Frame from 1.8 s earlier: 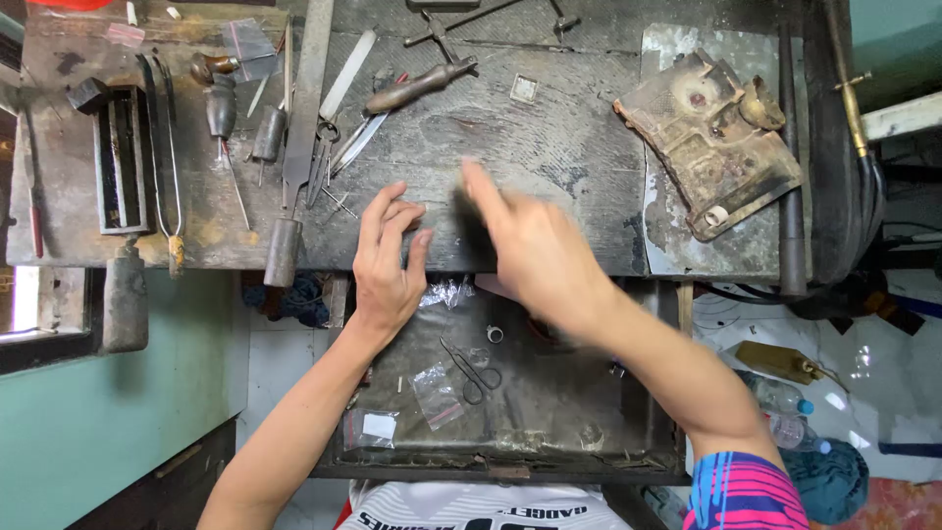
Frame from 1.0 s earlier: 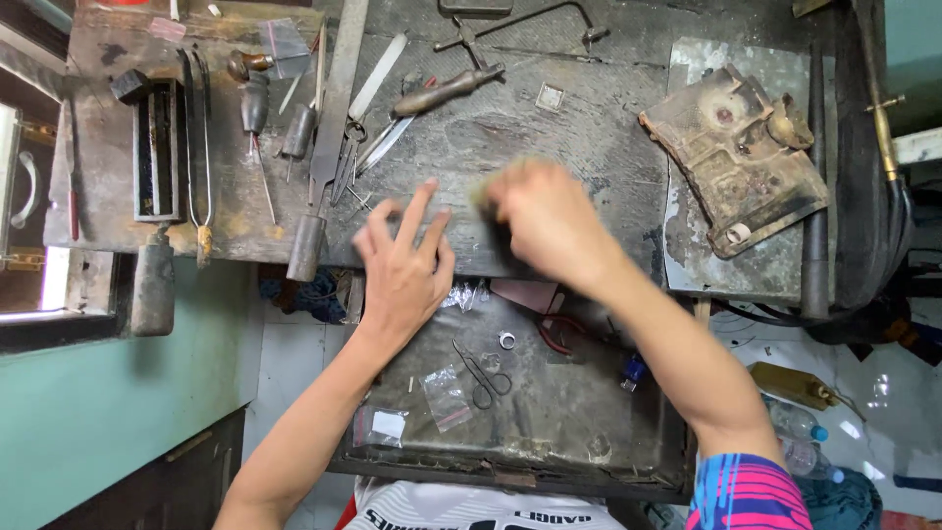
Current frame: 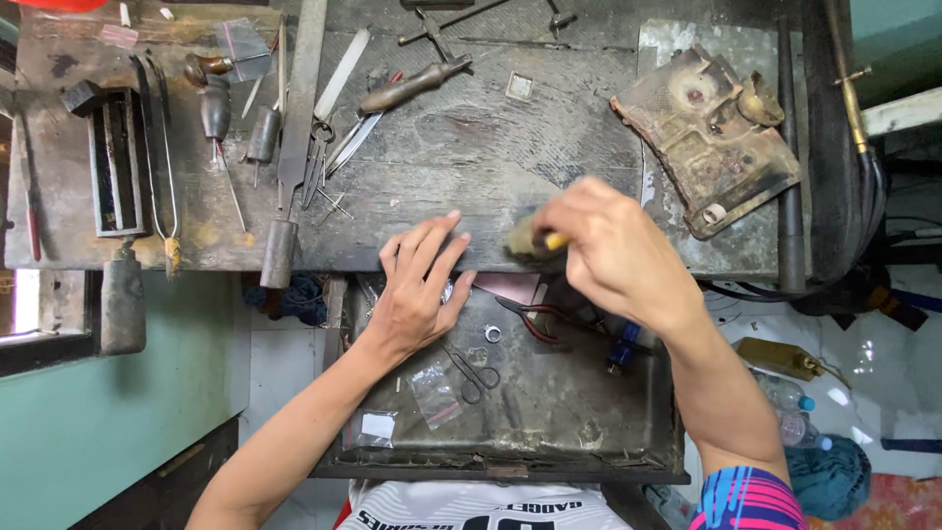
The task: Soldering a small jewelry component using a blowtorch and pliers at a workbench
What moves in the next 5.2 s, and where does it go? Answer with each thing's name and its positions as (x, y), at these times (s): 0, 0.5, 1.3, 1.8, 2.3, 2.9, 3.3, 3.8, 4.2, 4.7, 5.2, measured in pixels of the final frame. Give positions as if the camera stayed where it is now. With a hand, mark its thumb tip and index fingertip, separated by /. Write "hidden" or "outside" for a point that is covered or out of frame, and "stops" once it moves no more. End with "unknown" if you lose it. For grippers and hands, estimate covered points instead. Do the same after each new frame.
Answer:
yellow-handled paintbrush: (539, 238) (543, 250) (579, 275) (514, 286) (626, 252) (581, 267) (515, 225) (472, 250) (467, 238) (467, 243) (453, 183)
left hand: (472, 271)/(469, 236) (472, 267)/(468, 236) (507, 308)/(493, 249) (497, 331)/(484, 239) (476, 296)/(487, 281) (479, 279)/(470, 234) (465, 271)/(437, 228) (427, 266)/(410, 216) (414, 257)/(374, 218) (400, 238)/(353, 236) (460, 265)/(455, 258)
right hand: (582, 247)/(540, 243) (579, 280)/(539, 260) (597, 299)/(569, 270) (559, 307)/(516, 282) (651, 282)/(628, 244) (604, 287)/(581, 261) (521, 188)/(538, 136) (503, 279)/(485, 231) (496, 248)/(479, 237) (484, 278)/(475, 261) (471, 172)/(464, 111)

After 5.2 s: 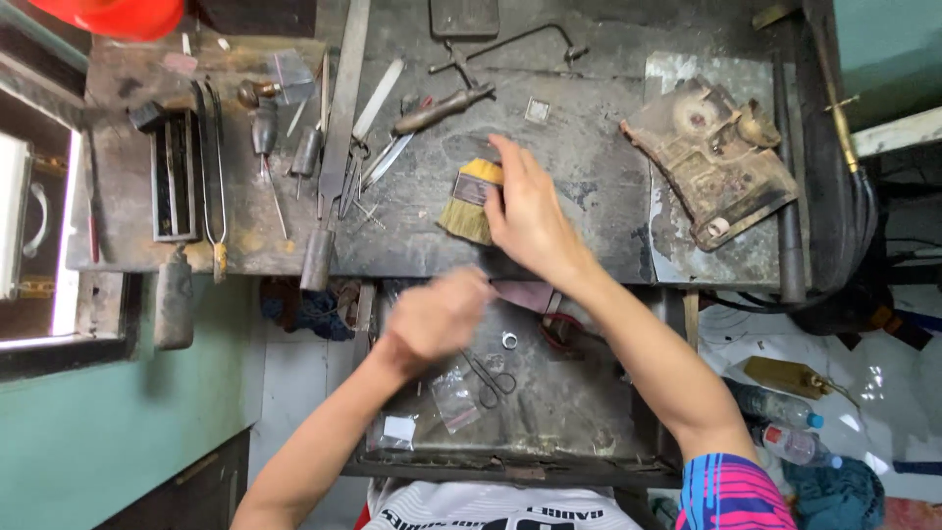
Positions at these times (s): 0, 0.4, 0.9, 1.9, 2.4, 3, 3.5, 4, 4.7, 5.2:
brass blowtorch: (833, 93) (833, 93) (833, 93) (782, 349) (773, 336) (735, 314) (735, 346) (755, 350) (753, 359) (742, 358)
blue lighter: (632, 361) (632, 361) (632, 361) (632, 361) (634, 341) (786, 437) (782, 343) (778, 259) (763, 268) (659, 376)
left hand: (486, 271)/(482, 264) (515, 375)/(525, 378) (496, 347)/(534, 335) (797, 417)/(801, 392) (770, 395)/(766, 395) (756, 376)/(745, 332) (741, 415)/(748, 389) (756, 427)/(759, 395) (753, 431)/(750, 432) (744, 433)/(743, 408)
right hand: (494, 189)/(490, 135) (516, 342)/(497, 328) (853, 224)/(843, 231) (786, 436)/(806, 419) (592, 462)/(599, 449) (792, 448)/(796, 425) (769, 279)/(769, 272) (768, 251)/(789, 231) (755, 261)/(760, 244) (678, 362)/(661, 359)

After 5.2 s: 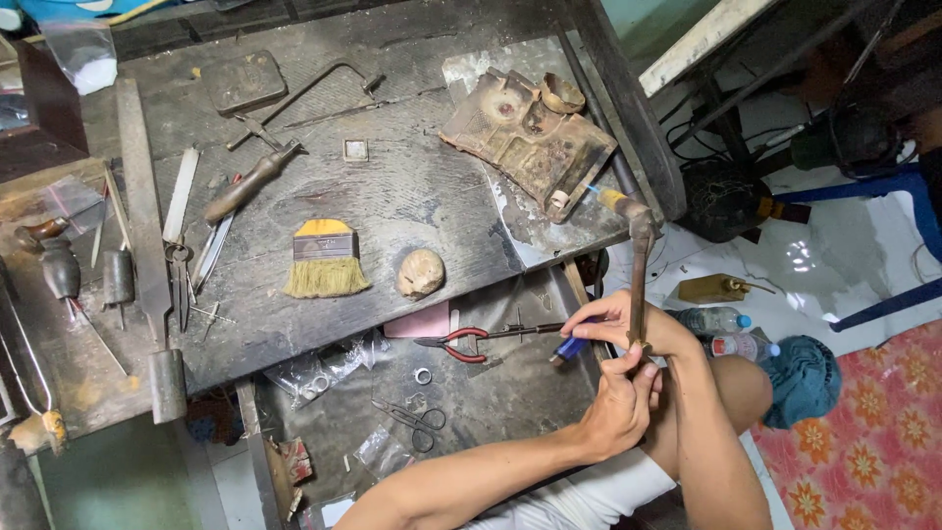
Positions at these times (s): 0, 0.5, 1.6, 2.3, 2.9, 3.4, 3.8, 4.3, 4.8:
brass blowtorch: (637, 302) (618, 293) (612, 293) (620, 287) (615, 294) (621, 294) (630, 299) stops
blue lighter: (568, 350) (549, 346) (549, 346) (549, 346) (549, 346) (626, 315) (719, 278) (662, 268) (618, 260)
left hand: (653, 375)/(642, 354) (643, 364)/(628, 339) (643, 381)/(618, 336) (642, 371)/(629, 327) (641, 369)/(628, 335) (643, 360)/(630, 335) (648, 374)/(638, 340) stops
right hand: (574, 333)/(562, 335) (665, 328)/(641, 317) (619, 349)/(623, 334) (623, 350)/(624, 336) (691, 371)/(685, 352) (541, 364)/(535, 364) (701, 279)/(709, 246) (603, 222)/(622, 216) (606, 274)/(604, 253)

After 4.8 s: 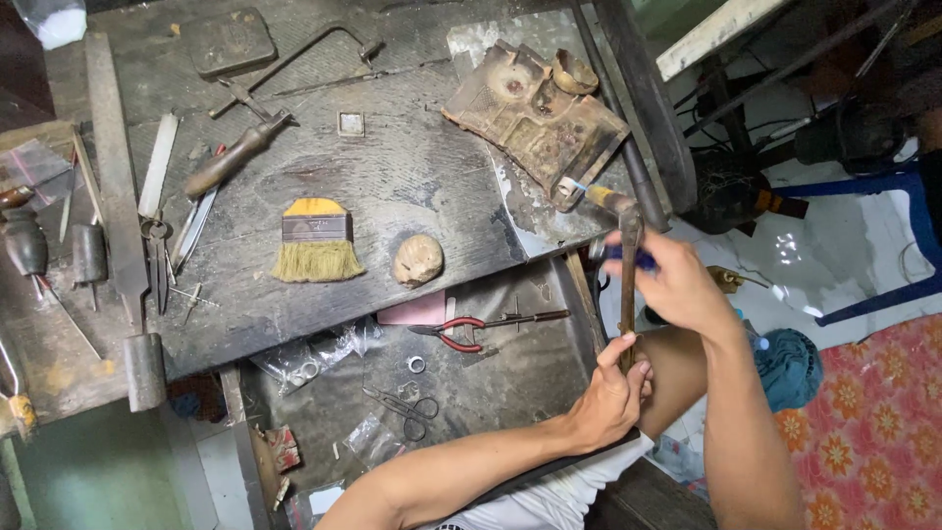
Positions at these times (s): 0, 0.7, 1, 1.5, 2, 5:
blue lighter: (621, 255) (541, 320) stops
left hand: (644, 373)/(633, 340) (642, 365)/(631, 331) (637, 378)/(625, 324) (497, 387)/(531, 350) (439, 368)/(500, 347) (602, 502)/(623, 502)
right hand: (607, 269)/(606, 246) (662, 325)/(640, 312) (631, 342)/(639, 329) (639, 334)/(650, 325) stops

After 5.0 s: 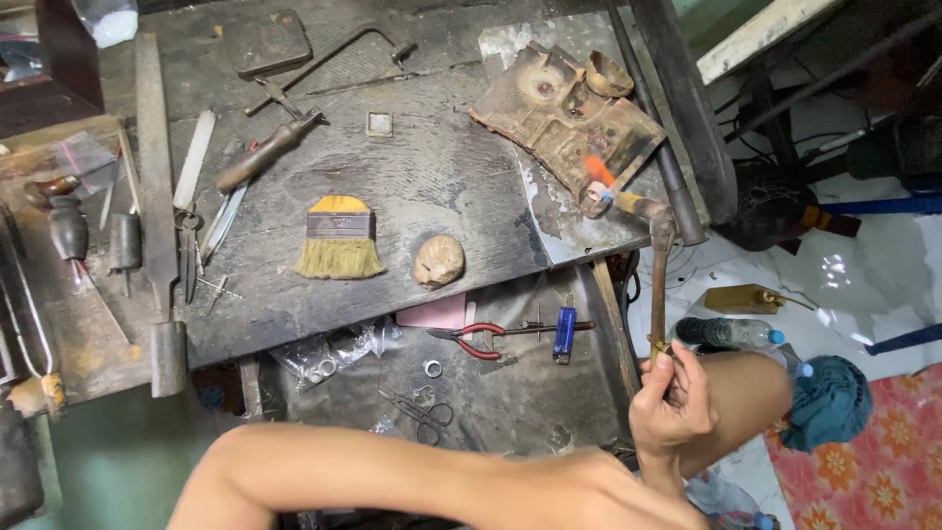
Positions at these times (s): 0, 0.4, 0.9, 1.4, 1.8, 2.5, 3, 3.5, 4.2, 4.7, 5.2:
left hand: outside (486, 372)/(488, 374) (441, 363)/(481, 363) (441, 360)/(487, 353) (442, 366)/(488, 356) (448, 366)/(481, 362) (445, 361)/(470, 360) (437, 358)/(484, 358) (444, 355)/(487, 355) (441, 351)/(476, 350) (453, 384)/(477, 354)

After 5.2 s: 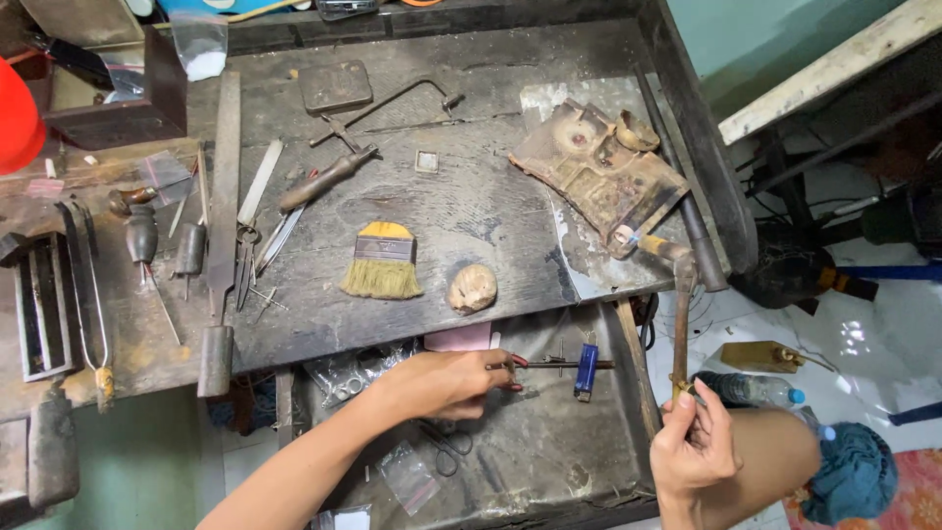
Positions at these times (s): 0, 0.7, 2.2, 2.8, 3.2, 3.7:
left hand: (478, 408)/(502, 379) (487, 399)/(488, 388) (474, 379)/(498, 383) (474, 375)/(490, 381) (503, 381)/(479, 387) (496, 379)/(492, 383)

